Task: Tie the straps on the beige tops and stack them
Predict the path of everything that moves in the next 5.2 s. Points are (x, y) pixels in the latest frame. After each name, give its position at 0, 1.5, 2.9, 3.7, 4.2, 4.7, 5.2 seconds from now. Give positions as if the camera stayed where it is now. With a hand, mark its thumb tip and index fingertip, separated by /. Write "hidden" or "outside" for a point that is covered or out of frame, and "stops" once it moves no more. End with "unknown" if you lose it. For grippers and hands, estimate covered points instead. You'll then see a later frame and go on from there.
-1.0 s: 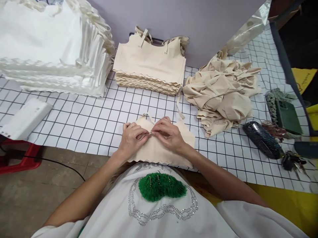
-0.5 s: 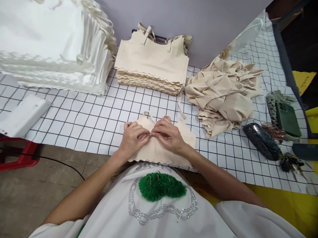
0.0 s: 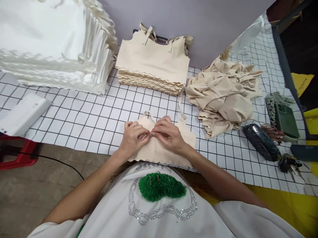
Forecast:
left hand: (150, 133)/(149, 136) (150, 133)/(149, 137) (153, 135)/(150, 137) (141, 128)/(140, 129) (150, 136)/(156, 126) (179, 115)/(187, 108) (185, 103)/(178, 103)
right hand: (152, 132)/(151, 135) (152, 132)/(150, 135) (153, 132)/(155, 137) (149, 106)/(148, 108) (182, 138)/(178, 125) (189, 108)/(187, 110) (177, 144)/(175, 128)

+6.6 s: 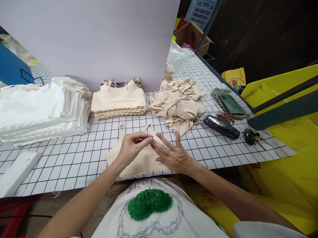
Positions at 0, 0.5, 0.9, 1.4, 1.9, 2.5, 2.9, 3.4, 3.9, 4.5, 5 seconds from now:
left hand: (155, 138)/(153, 138) (156, 136)/(154, 138) (138, 131)/(137, 133) (148, 127)/(145, 131) (147, 124)/(146, 127) (151, 134)/(150, 135) (149, 136)/(148, 138) (148, 136)/(147, 138) (145, 146)/(142, 144) (146, 147)/(145, 148) (144, 146)/(145, 149)
right hand: (157, 157)/(147, 146) (157, 155)/(150, 146) (163, 144)/(159, 136) (149, 137)/(147, 134) (145, 142)/(147, 146) (148, 132)/(151, 136) (148, 136)/(145, 134) (147, 137)/(145, 136) (150, 138)/(150, 141) (150, 140)/(153, 144) (149, 141)/(152, 145)

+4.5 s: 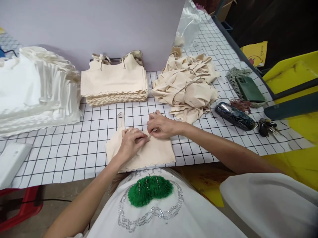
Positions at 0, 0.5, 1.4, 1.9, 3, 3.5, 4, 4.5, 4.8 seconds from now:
beige strappy top: hidden hidden hidden hidden hidden (190, 112) (266, 69) (164, 88) (123, 67)
left hand: (147, 138)/(147, 140) (146, 138)/(146, 141) (146, 138)/(146, 142) (146, 138)/(146, 141) (139, 153)/(140, 136) (119, 153)/(117, 137) (140, 128)/(141, 115) (158, 90)/(147, 87) (64, 47)/(87, 68)
right hand: (152, 131)/(155, 135) (152, 133)/(155, 137) (152, 133)/(155, 137) (150, 133)/(152, 137) (150, 137)/(141, 127) (181, 132)/(178, 126) outside unknown

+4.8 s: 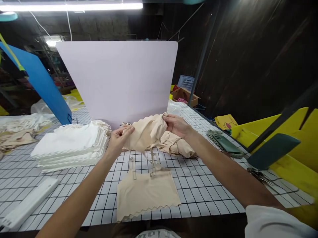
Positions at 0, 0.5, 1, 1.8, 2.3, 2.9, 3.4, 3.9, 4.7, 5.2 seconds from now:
beige strappy top: (147, 132) (141, 144) (155, 141) (145, 143) (132, 152) (136, 138) (141, 135) (143, 124) (144, 128) (150, 132)
left hand: (135, 128)/(134, 131) (136, 123)/(134, 125) (128, 118)/(128, 121) (129, 138)/(126, 140) (139, 139)/(129, 141) (127, 138)/(122, 140) (118, 128)/(111, 132) (116, 112)/(115, 117) (121, 122)/(123, 130) (125, 127)/(123, 134)
right hand: (161, 118)/(162, 120) (140, 132)/(143, 133) (145, 130)/(151, 132) (160, 123)/(163, 128) (145, 135)/(141, 132) (148, 120)/(152, 121) (160, 119)/(162, 118) (165, 102)/(167, 106) (163, 112)/(166, 117) (166, 114)/(168, 118)

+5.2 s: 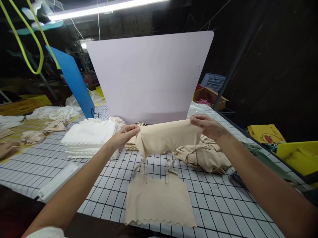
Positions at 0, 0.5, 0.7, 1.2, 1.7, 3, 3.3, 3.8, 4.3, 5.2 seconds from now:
beige strappy top: (167, 138) (163, 135) (159, 135) (158, 169) (159, 195) (158, 197) (157, 196) (155, 196) (154, 195) (160, 200)
left hand: (140, 128)/(138, 135) (141, 127)/(139, 132) (138, 125)/(135, 123) (133, 170)/(134, 170) (129, 208)/(138, 209) (140, 159)/(137, 160) (141, 161)/(140, 164) (138, 158)/(139, 159) (143, 167)/(141, 168) (155, 190)/(152, 190)
right hand: (188, 119)/(190, 124) (185, 119)/(186, 121) (182, 122)/(185, 122) (184, 170)/(186, 173) (191, 213)/(187, 214) (140, 157)/(143, 162) (137, 155)/(141, 157) (143, 153)/(139, 154) (140, 165)/(136, 164) (158, 179)/(158, 183)

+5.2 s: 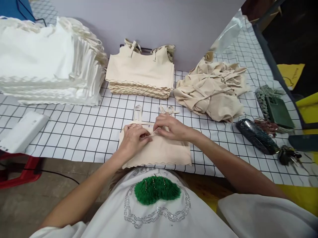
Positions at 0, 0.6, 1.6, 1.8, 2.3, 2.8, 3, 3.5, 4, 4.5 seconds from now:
left hand: (151, 138)/(148, 138) (153, 137)/(149, 140) (151, 136)/(143, 140) (146, 138)/(140, 140) (153, 114)/(153, 112) (164, 106)/(165, 101) (170, 102)/(165, 105) (180, 132)/(176, 127) (178, 125)/(173, 118) (176, 129)/(173, 126)
right hand: (155, 130)/(155, 133) (154, 131)/(156, 137) (148, 130)/(149, 133) (147, 113)/(143, 108) (169, 106)/(169, 109) (180, 96)/(175, 100) (191, 91)/(184, 94) (176, 167)/(168, 168) (171, 155)/(171, 152) (183, 130)/(179, 132)

